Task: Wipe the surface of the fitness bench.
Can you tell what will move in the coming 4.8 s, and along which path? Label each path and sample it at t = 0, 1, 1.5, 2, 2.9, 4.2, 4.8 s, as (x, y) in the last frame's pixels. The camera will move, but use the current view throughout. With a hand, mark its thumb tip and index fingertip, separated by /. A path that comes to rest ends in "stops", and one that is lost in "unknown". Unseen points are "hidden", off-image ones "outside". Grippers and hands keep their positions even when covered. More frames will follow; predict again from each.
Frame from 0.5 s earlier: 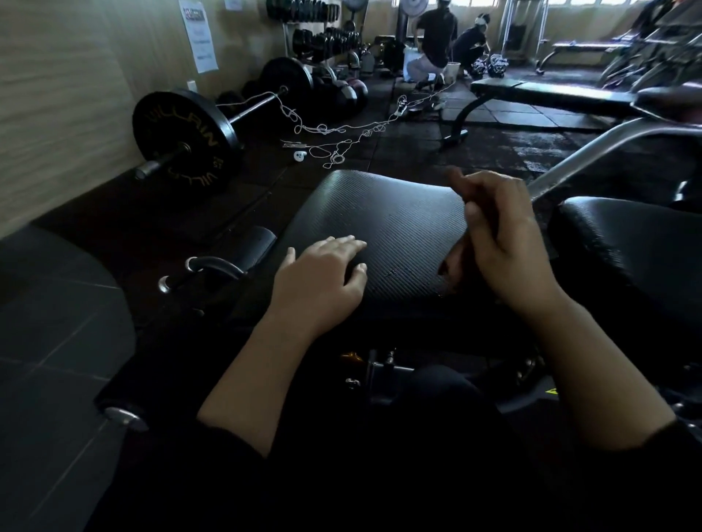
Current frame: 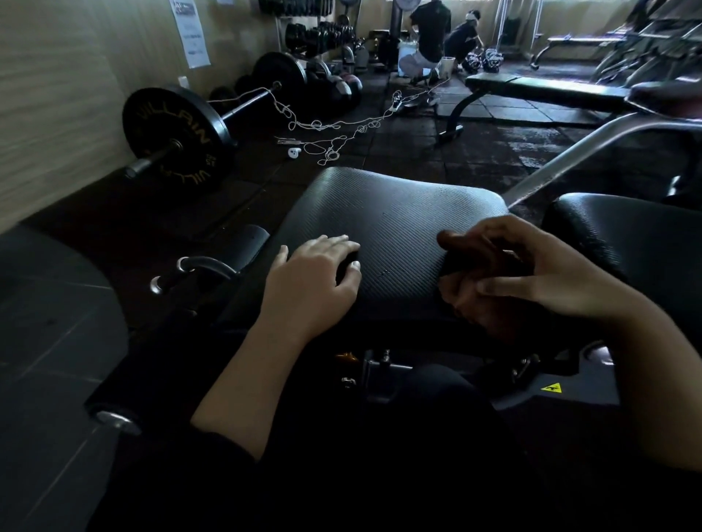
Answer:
reddish-brown towel: (478, 274) (433, 252) (326, 331) (396, 243) (406, 189) (376, 260) (406, 234)
left hand: (357, 259)/(359, 236) (319, 255)/(321, 232) (293, 257)/(309, 243) (304, 261)/(313, 242) (357, 212)/(369, 186) (342, 246)/(360, 224) (338, 235)/(343, 213)
right hand: (475, 293)/(464, 241) (407, 270)/(422, 239) (320, 350)/(310, 308) (395, 227)/(410, 229) (434, 186)/(441, 157) (383, 277)/(371, 251) (418, 238)/(404, 212)

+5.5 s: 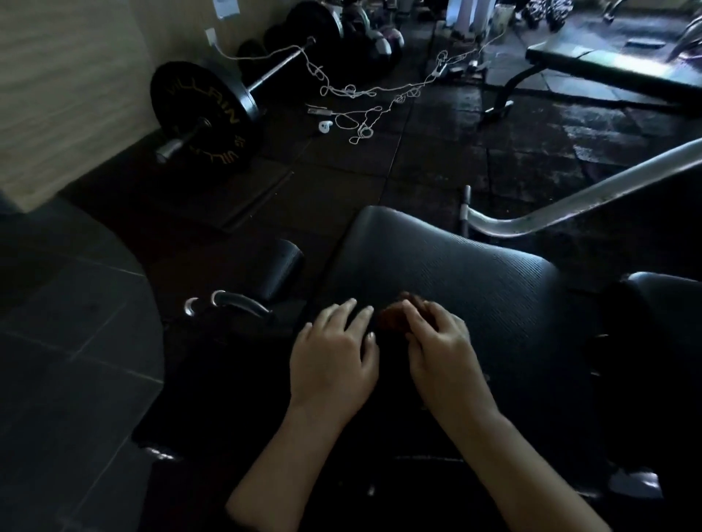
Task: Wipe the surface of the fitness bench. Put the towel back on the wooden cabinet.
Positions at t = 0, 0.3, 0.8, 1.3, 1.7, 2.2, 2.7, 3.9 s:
reddish-brown towel: (399, 314) (393, 282) (464, 70) hidden hidden hidden hidden hidden
left hand: (372, 335)/(369, 309) (362, 304)/(356, 277) (242, 89)/(221, 116) unknown
right hand: (415, 346)/(408, 310) (409, 285)/(405, 257) outside/(473, 25) unknown

